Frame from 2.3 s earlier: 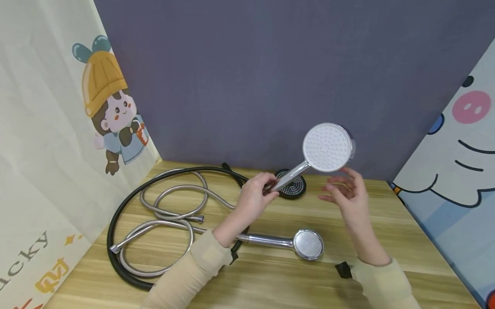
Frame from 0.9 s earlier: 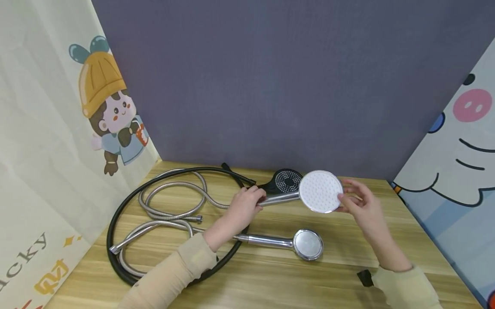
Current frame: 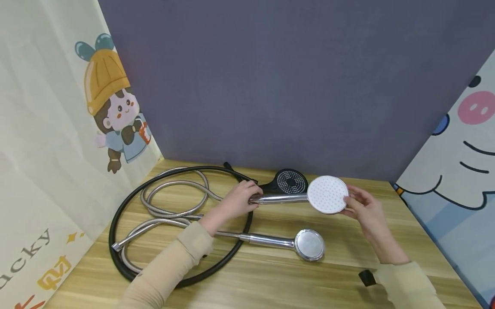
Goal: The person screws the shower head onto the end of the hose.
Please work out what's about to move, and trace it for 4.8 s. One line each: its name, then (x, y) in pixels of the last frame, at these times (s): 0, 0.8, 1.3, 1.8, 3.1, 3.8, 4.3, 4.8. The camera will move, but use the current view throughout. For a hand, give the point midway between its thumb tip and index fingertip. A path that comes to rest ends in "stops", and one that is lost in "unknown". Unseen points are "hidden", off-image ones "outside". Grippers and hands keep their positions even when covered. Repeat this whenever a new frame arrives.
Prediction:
white-faced chrome shower head with silver hose: (317, 196) (313, 203) (311, 208) (308, 211) (310, 215) stops
left hand: (264, 202) (258, 207) (258, 209) (256, 211) (252, 193) (252, 189) (256, 193) (256, 193)
right hand: (347, 192) (342, 202) (339, 208) (335, 212) (335, 205) (332, 196) (333, 195) (328, 191)

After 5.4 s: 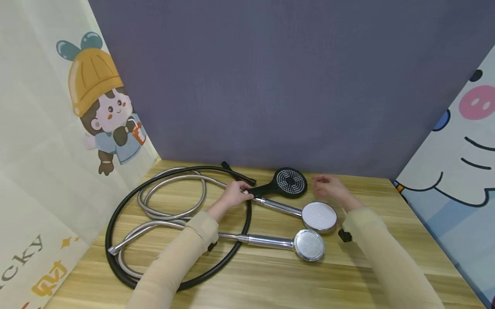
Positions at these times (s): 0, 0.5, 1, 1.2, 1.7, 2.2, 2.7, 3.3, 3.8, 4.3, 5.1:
black shower head: (283, 184) (283, 184) (284, 184) (284, 184) (283, 184) (283, 182) (285, 173) (289, 172) (292, 170) (299, 171) (306, 175)
left hand: (254, 193) (254, 193) (253, 194) (253, 194) (253, 194) (253, 193) (251, 188) (252, 188) (255, 188) (259, 191) (266, 205)
right hand: (318, 183) (317, 180) (317, 176) (312, 177) (307, 180) (309, 177) (314, 168) (318, 165) (323, 162) (332, 161) (339, 158)

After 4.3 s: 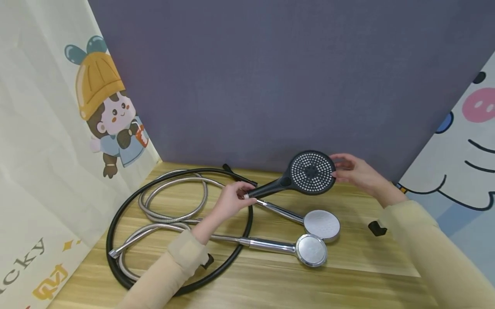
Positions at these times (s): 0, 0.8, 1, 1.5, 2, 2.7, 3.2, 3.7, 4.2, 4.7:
black shower head: (300, 176) (307, 180) (306, 182) (305, 188) (305, 189) (303, 191) (304, 191) (304, 191) (299, 182) (294, 171)
left hand: (258, 196) (264, 210) (267, 213) (274, 218) (277, 220) (279, 223) (283, 225) (286, 228) (285, 220) (284, 210)
right hand: (334, 166) (341, 163) (340, 164) (338, 166) (336, 166) (333, 165) (333, 158) (338, 158) (341, 166) (336, 177)

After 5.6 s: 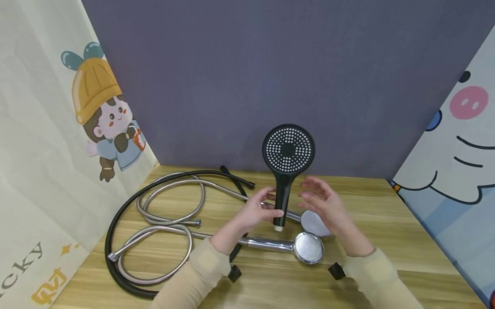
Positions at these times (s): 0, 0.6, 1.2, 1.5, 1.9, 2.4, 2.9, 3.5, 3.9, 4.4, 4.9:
black shower head: (287, 165) (288, 167) (292, 167) (293, 168) (297, 165) (297, 164) (300, 165) (308, 167) (312, 166) (315, 163) (316, 163)
left hand: (284, 202) (286, 203) (288, 203) (288, 204) (289, 218) (290, 216) (290, 218) (278, 206) (260, 185) (250, 177) (246, 181)
right hand: (307, 188) (296, 189) (295, 189) (296, 190) (299, 188) (298, 188) (300, 193) (305, 194) (308, 192) stops

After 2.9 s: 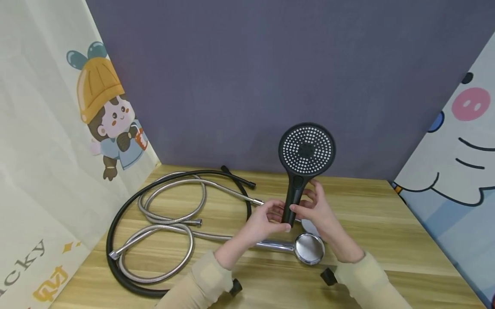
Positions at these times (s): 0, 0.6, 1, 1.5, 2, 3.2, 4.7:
black shower head: (302, 165) (309, 167) (314, 166) (317, 163) (317, 163) (318, 163) (327, 156)
left hand: (291, 218) (279, 206) (262, 185) (252, 177) (247, 181) (247, 190) (254, 182)
right hand: (301, 193) (306, 194) (309, 192) (311, 188) (312, 189) (313, 190) (321, 182)

